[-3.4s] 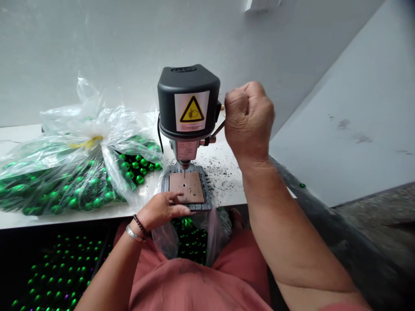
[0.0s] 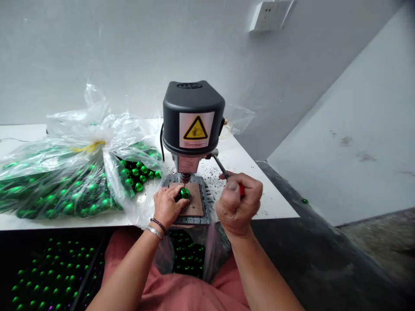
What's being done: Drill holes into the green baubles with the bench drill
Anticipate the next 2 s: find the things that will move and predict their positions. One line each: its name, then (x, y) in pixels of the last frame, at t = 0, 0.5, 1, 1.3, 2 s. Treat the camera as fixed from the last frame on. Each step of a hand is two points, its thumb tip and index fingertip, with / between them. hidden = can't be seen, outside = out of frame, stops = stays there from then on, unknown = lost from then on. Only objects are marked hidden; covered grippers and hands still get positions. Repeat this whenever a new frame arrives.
drill feed lever with red handle: (228, 175) (228, 147) (228, 141) (229, 142) (230, 144)
green bauble: (184, 194) (183, 192) (177, 283) hidden hidden
left hand: (186, 200)/(184, 187) (185, 199)/(183, 189) (153, 183)/(151, 177) (144, 189)/(145, 182) (153, 178)/(152, 177)
right hand: (227, 184)/(228, 181) (241, 128)/(235, 141) (240, 115)/(233, 129) (241, 116)/(234, 131) (242, 122)/(235, 133)

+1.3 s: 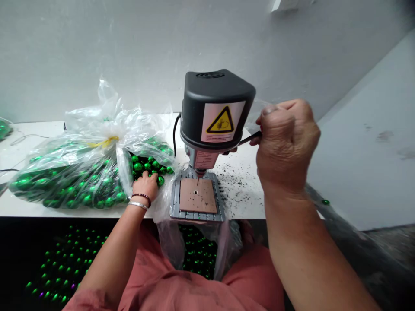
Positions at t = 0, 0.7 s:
left hand: (156, 184)/(157, 177) (167, 174)/(164, 173)

